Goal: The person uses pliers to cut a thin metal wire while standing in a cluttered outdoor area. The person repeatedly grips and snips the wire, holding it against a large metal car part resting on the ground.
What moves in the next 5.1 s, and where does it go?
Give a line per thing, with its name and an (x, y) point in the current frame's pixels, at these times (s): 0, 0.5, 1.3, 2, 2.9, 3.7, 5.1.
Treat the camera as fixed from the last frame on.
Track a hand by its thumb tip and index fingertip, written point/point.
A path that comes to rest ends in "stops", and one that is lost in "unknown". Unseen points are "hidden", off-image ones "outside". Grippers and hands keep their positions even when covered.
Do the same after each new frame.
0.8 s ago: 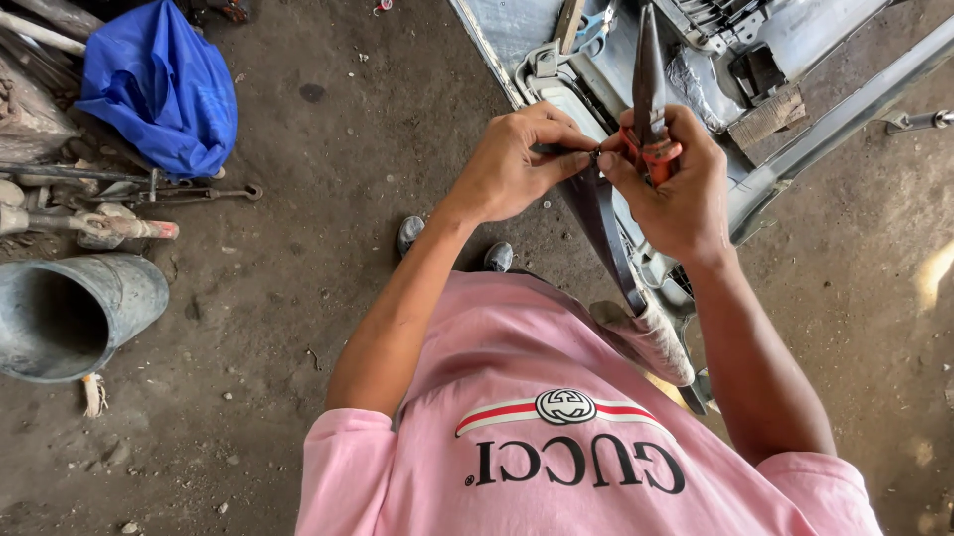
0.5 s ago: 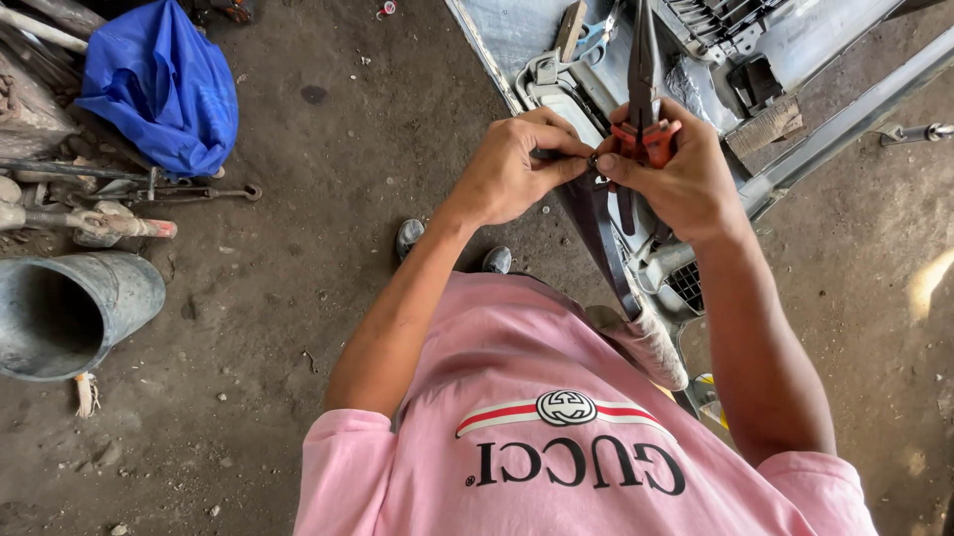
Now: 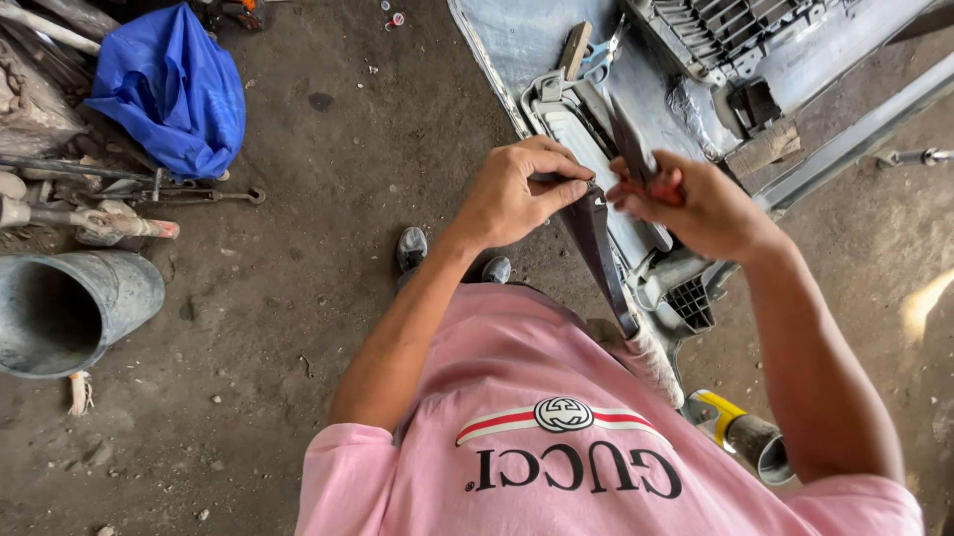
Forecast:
orange-handled long-nose pliers: (645, 167) (647, 210) (631, 202) (635, 208) stops
left hand: (582, 190)/(587, 175) (588, 195)/(581, 176) (582, 193)/(576, 175) (578, 193)/(571, 176) (580, 200)/(577, 182) (582, 199)/(574, 189) (589, 186)/(574, 195)
right hand: (631, 206)/(620, 168) (648, 225)/(643, 186) (658, 231)/(636, 177) (628, 216)/(628, 195) (623, 229)/(614, 200) (645, 223)/(619, 181) (614, 230)/(611, 216)

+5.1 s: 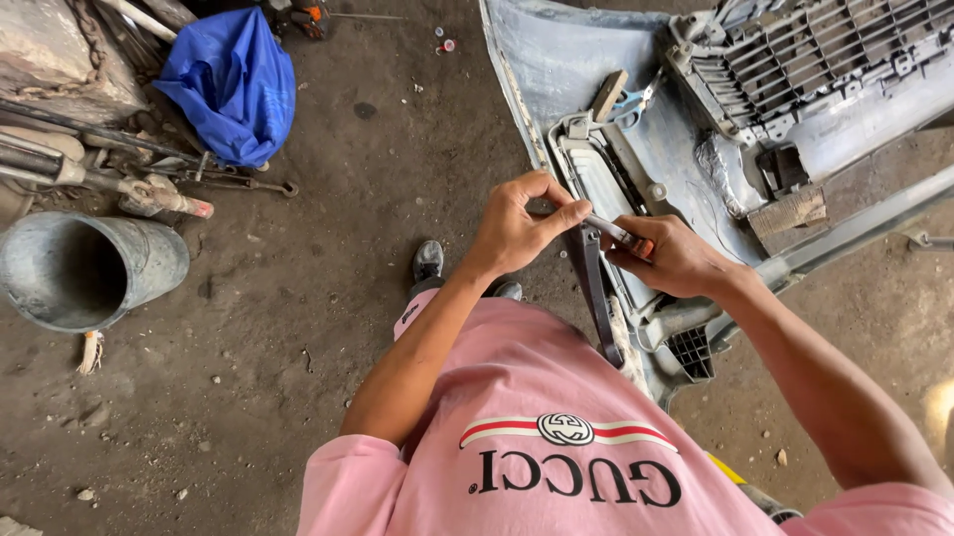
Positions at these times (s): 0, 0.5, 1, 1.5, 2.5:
orange-handled long-nose pliers: (625, 238) (649, 251) (644, 263) (642, 253) (560, 287)
left hand: (585, 206)/(572, 215) (583, 223)/(582, 214) (584, 210)/(571, 212) (565, 207)/(583, 198) (525, 191)/(548, 186)
right hand: (609, 255)/(609, 242) (633, 274)/(622, 241) (633, 270)/(631, 237) (632, 264)/(636, 234) (549, 293)/(571, 273)

